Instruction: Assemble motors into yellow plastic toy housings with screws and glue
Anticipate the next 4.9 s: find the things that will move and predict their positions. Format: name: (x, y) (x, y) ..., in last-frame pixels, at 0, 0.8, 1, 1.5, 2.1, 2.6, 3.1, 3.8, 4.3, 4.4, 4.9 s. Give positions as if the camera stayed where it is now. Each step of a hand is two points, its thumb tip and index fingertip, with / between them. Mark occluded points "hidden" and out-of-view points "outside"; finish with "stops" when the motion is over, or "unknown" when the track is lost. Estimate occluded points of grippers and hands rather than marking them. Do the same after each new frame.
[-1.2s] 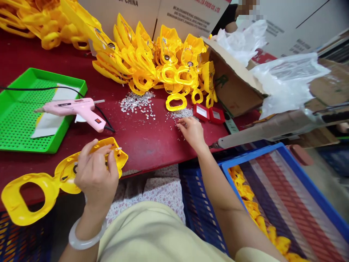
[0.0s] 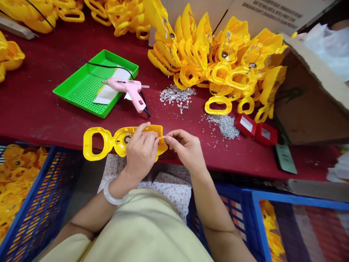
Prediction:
yellow plastic toy housing: (124, 141) (126, 139) (126, 138) (125, 138) (125, 138) (125, 138) (125, 134) (126, 134) (127, 137) (128, 137) (131, 139)
left hand: (158, 139)/(159, 139) (159, 142)/(159, 144) (159, 141)/(160, 144) (159, 141)/(157, 145) (159, 140)/(157, 144) (156, 147)/(161, 144) (162, 158)/(164, 143) (158, 156)/(164, 143) (133, 154)/(131, 125) (130, 154)/(127, 125) (114, 150)/(115, 133)
right hand: (165, 137)/(165, 139) (166, 143)/(166, 145) (166, 143)/(166, 145) (165, 143)/(166, 144) (164, 142)/(167, 145) (163, 142)/(169, 141) (163, 141)/(162, 131) (163, 141)/(159, 131) (164, 142)/(163, 133) (165, 142)/(164, 133) (176, 141)/(177, 136)

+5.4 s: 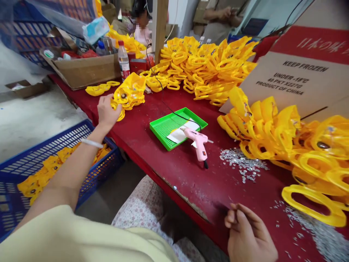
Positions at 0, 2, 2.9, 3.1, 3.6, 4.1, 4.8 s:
yellow plastic toy housing: (128, 93) (196, 94) hidden hidden hidden hidden hidden
stack of yellow toy housings: (129, 100) (193, 100) (196, 96) stops
yellow plastic toy housing: hidden hidden outside outside outside (252, 204) (241, 219)
small round motor with wires: hidden hidden hidden hidden hidden (244, 205) (229, 217)
left hand: (120, 106)/(115, 96) (183, 99)/(180, 97) (189, 172)/(192, 171) (190, 173)/(192, 172) (191, 172)/(191, 171) (201, 186)/(204, 185) (228, 199)/(232, 200)

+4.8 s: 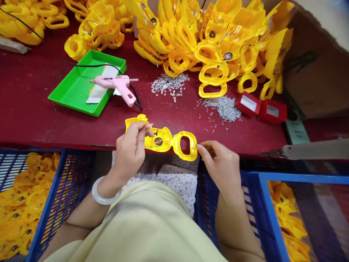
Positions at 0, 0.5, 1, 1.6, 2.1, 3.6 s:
yellow plastic toy housing: (160, 138) (155, 136) (154, 136) (157, 137) (156, 136) (147, 135)
small round motor with wires: (158, 141) (158, 140) (156, 145) (156, 135) (158, 141) hidden
left hand: (145, 131)/(149, 129) (152, 143)/(154, 138) (160, 150)/(163, 142) (153, 139)/(154, 142) (149, 146)/(150, 147) (143, 146)/(145, 152)
right hand: (195, 147)/(196, 151) (162, 141)/(161, 143) (160, 142)/(158, 131) (157, 140)/(157, 135) (161, 141)/(159, 141) (160, 137)/(158, 143)

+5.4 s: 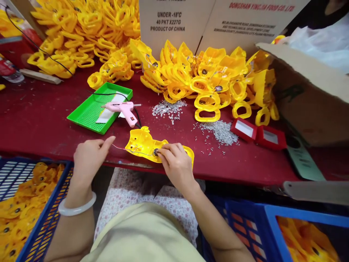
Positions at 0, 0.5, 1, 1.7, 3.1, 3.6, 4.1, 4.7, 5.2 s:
yellow plastic toy housing: (155, 148) (157, 152) (157, 152) (157, 152) (157, 152) (157, 152) (156, 151) (163, 150) (162, 150)
grey electric screwdriver: (316, 191) (316, 191) (296, 198) (246, 213) hidden hidden (246, 190) (217, 130) (204, 128)
left hand: (112, 138)/(104, 151) (155, 116)/(157, 116) (168, 131)/(169, 132) (170, 185)/(169, 186) (167, 187)/(170, 186) unknown

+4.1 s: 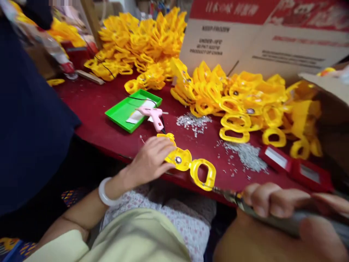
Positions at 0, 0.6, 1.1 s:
grey electric screwdriver: (289, 217) (267, 153) (253, 148)
left hand: (177, 166)/(179, 151) (180, 166)/(186, 143) (180, 166)/(185, 144)
right hand: (300, 215)/(332, 208) (217, 138)/(226, 134) (209, 136)/(213, 133)

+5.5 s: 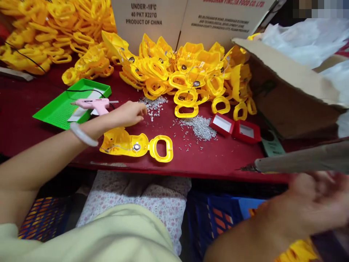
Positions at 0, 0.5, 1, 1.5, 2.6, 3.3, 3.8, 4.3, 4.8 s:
yellow plastic toy housing: (136, 146) (136, 146) (136, 146) (136, 146) (136, 146) (139, 147) (139, 148) (137, 148) (130, 152)
grey electric screwdriver: (303, 160) (290, 165) (274, 190) (228, 213) (146, 224) (154, 160) (151, 150) (133, 146) (184, 168)
left hand: (142, 119)/(146, 118) (143, 112)/(145, 113) (141, 114)/(145, 114) (134, 165)/(136, 167) (145, 184)/(146, 188) (135, 155)/(138, 135) (136, 155)/(140, 137) (137, 154)/(139, 138) (132, 157)/(127, 134)

